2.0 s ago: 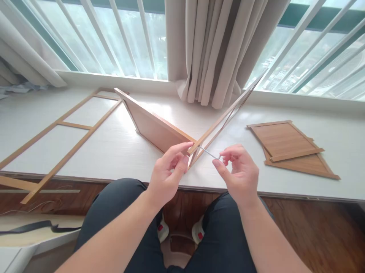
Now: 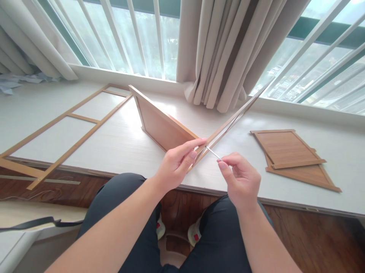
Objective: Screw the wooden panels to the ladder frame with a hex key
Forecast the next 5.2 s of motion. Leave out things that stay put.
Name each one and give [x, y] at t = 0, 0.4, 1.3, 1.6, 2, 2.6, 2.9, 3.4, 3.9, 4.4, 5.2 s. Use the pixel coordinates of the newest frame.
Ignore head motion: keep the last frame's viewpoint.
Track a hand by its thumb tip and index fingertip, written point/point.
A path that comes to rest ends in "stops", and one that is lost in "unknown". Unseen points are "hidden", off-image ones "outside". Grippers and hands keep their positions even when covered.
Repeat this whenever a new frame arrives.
right hand: [221, 163]/[220, 167] [220, 164]/[222, 161] [223, 168]/[221, 168] [223, 168]/[219, 168] [225, 165]/[221, 167] [227, 158]/[222, 161] [223, 159]/[224, 157] [222, 159]/[231, 153] [222, 159]/[230, 155] stops

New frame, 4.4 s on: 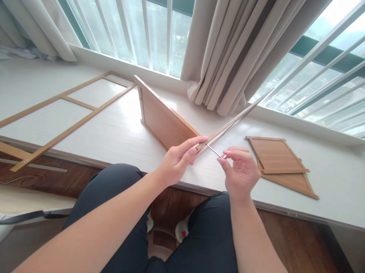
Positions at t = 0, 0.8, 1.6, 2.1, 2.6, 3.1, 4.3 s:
right hand: [219, 157]/[226, 155] [219, 159]/[226, 157] [218, 158]/[225, 157] [218, 158]/[224, 159] [218, 158]/[223, 159] [218, 158]/[223, 160] [218, 159]/[221, 164]

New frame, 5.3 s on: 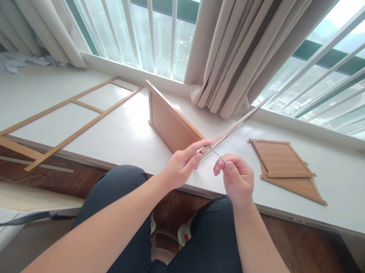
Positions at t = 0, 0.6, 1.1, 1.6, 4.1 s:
metal hex key: [218, 155] [215, 161] [212, 163] [208, 167] hidden
wooden panel: [171, 124] [171, 124] [176, 130] hidden [172, 124]
right hand: [229, 163]/[222, 166] [221, 167]/[220, 172] [215, 173]/[214, 174] [205, 180]/[208, 180] [162, 258]/[176, 272]

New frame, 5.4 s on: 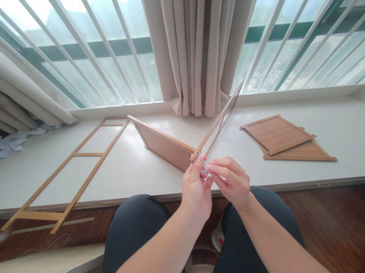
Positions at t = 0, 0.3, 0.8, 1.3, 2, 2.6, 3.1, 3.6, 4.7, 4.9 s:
metal hex key: [205, 164] [208, 164] [210, 160] [210, 159] [205, 158] [205, 154] [207, 155] stops
left hand: [205, 157]/[202, 160] [207, 157]/[206, 162] [206, 155]/[207, 160] [205, 153]/[206, 159] [183, 160]/[190, 178] [185, 151]/[188, 170] [189, 153]/[192, 172] [188, 154]/[193, 173] [193, 154]/[193, 174] [193, 154]/[193, 175]
right hand: [212, 172]/[206, 169] [210, 171]/[207, 168] [215, 166]/[215, 162] [215, 164]/[214, 161] [214, 162]/[212, 160] [211, 158]/[211, 156] [214, 161]/[215, 159] [214, 161]/[215, 159] [213, 162]/[212, 162] [212, 163]/[214, 162]

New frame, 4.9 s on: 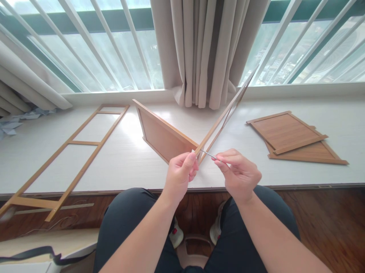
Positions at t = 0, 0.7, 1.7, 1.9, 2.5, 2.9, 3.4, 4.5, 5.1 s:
right hand: [216, 162]/[218, 162] [216, 162]/[220, 164] [219, 159]/[215, 158] [221, 158]/[215, 157] [223, 156]/[215, 159] [222, 156]/[214, 159] [222, 157]/[214, 161] [221, 157]/[207, 166] [218, 159]/[218, 177]

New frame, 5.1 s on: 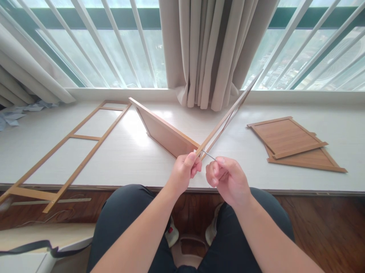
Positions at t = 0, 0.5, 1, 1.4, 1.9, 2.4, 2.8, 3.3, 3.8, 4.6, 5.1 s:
metal hex key: [210, 156] [219, 154] [208, 155] [216, 154] [211, 153] [207, 155] [206, 156] [206, 154] [207, 155] [210, 156] [210, 156]
wooden panel: [165, 133] [163, 131] [163, 132] [161, 133] [160, 134] stops
wooden ladder frame: [228, 118] [226, 117] [227, 118] [224, 120] [222, 120] [220, 120] [218, 120] [217, 120] [218, 120] [216, 122] [215, 122]
right hand: [218, 159]/[217, 177] [226, 160]/[226, 178] [217, 162]/[212, 155] [224, 159]/[222, 153] [220, 161]/[217, 159] [218, 164]/[212, 162] [213, 165]/[209, 164] [212, 162]/[212, 161] [216, 164]/[212, 158] [217, 164]/[216, 160] [218, 163]/[216, 161]

